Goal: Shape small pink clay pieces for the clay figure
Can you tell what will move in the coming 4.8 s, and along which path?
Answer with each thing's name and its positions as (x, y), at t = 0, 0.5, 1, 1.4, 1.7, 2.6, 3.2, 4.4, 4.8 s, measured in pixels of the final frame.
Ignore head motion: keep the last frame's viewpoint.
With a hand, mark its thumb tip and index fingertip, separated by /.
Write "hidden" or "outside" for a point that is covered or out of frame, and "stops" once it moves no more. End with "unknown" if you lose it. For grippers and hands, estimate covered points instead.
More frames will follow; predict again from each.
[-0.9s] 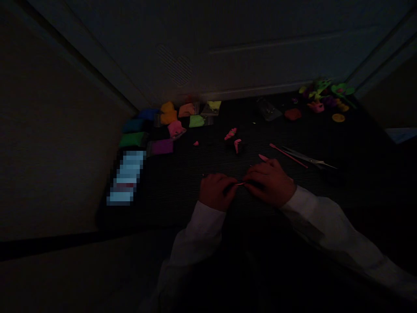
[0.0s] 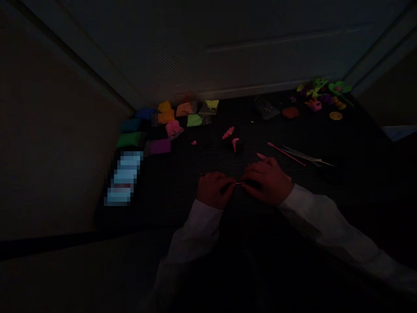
thin pink clay strip: (238, 183) (238, 182) (238, 181) (238, 182) (239, 183) (239, 182) (238, 183) (246, 196) (241, 190)
left hand: (234, 185)/(234, 182) (233, 186)/(235, 182) (233, 185)/(235, 182) (233, 185)/(236, 182) (233, 185)/(236, 181) (232, 186)/(238, 182) (233, 185)/(234, 180) (241, 199)/(241, 191) (237, 194)/(240, 192)
right hand: (244, 186)/(242, 180) (243, 185)/(239, 183) (243, 186)/(240, 183) (244, 186)/(242, 181) (245, 185)/(242, 183) (245, 184)/(242, 181) (246, 184)/(242, 182) (249, 193)/(247, 198) (256, 192)/(243, 192)

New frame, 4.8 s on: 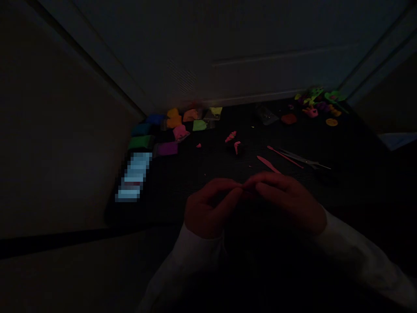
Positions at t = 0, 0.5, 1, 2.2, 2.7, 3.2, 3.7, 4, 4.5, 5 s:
thin pink clay strip: (242, 186) (266, 39) hidden (243, 26) hidden hidden hidden hidden (233, 12) hidden
left hand: (239, 190)/(241, 189) (254, 61)/(265, 28) unknown
right hand: (255, 187)/(244, 187) (269, 77)/(268, 45) unknown

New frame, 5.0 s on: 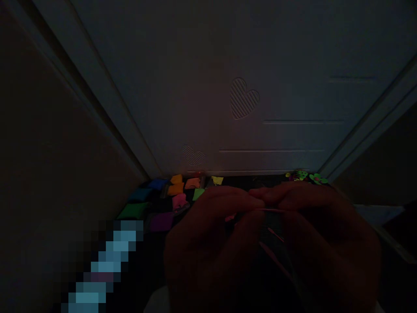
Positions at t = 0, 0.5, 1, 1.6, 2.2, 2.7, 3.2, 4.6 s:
thin pink clay strip: (270, 210) (262, 204) (265, 207) (268, 214) (270, 213) (266, 209) (259, 207) (261, 208)
left hand: (262, 211)/(265, 209) (262, 209)/(264, 201) (256, 208)/(261, 205) (259, 220)/(265, 218) (261, 218)/(267, 210) (257, 214)/(266, 209) (267, 216)/(263, 201) (256, 209)/(258, 207)
right hand: (279, 211)/(283, 212) (276, 223)/(273, 210) (289, 221)/(284, 212) (278, 222)/(275, 218) (275, 222)/(274, 217) (270, 224)/(269, 218) (274, 222)/(264, 211) (269, 230)/(270, 201)

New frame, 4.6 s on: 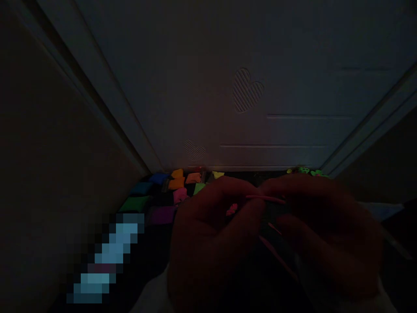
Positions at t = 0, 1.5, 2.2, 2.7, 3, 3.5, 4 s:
thin pink clay strip: (266, 198) (266, 187) (273, 190) (274, 196) (276, 195) (276, 196) (271, 193)
left hand: (260, 199)/(263, 197) (258, 195)/(269, 189) (263, 199)/(273, 192) (264, 200)/(273, 194) (263, 199)/(269, 190) (266, 201)/(278, 198) (264, 199)/(270, 190)
right hand: (274, 220)/(276, 191) (277, 211)/(267, 197) (287, 209)/(285, 194) (278, 209)/(277, 194) (279, 206)/(279, 193) (276, 204)/(277, 193) (277, 203)/(271, 190)

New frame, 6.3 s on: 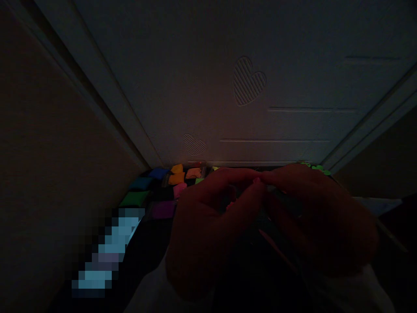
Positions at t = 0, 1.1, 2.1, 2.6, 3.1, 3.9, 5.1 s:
thin pink clay strip: (258, 181) (265, 182) (258, 184) (263, 177) (268, 182) (269, 182) (259, 186)
left hand: (259, 188)/(266, 177) (264, 190)/(270, 178) (250, 187)/(256, 165) (248, 189)/(256, 168) (256, 194)/(262, 186) stops
right hand: (266, 199)/(249, 182) (276, 196)/(272, 186) (262, 197)/(254, 177) (264, 185)/(262, 178) (269, 188)/(268, 182) (276, 185)/(275, 180) (271, 190)/(269, 182)

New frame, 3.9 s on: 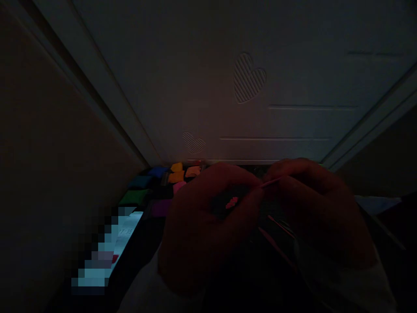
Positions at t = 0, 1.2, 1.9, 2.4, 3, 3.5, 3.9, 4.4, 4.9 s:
thin pink clay strip: (270, 182) (259, 186) (256, 188) (254, 187) (254, 187) (253, 188) (255, 187) (259, 183) (267, 182)
left hand: (261, 196)/(265, 188) (260, 194)/(263, 189) (259, 195)/(262, 188) (259, 192)/(262, 190) (259, 193)/(263, 191) (256, 191)/(261, 192) (258, 192)/(263, 192) (262, 193)/(265, 182) (256, 189)/(261, 185)
right hand: (277, 184)/(276, 179) (272, 189)/(270, 181) (269, 188)/(267, 179) (267, 190)/(267, 181) (269, 190)/(268, 179) (269, 190)/(267, 185) (268, 192)/(269, 182) (272, 187)/(272, 180) (265, 192)/(265, 179)

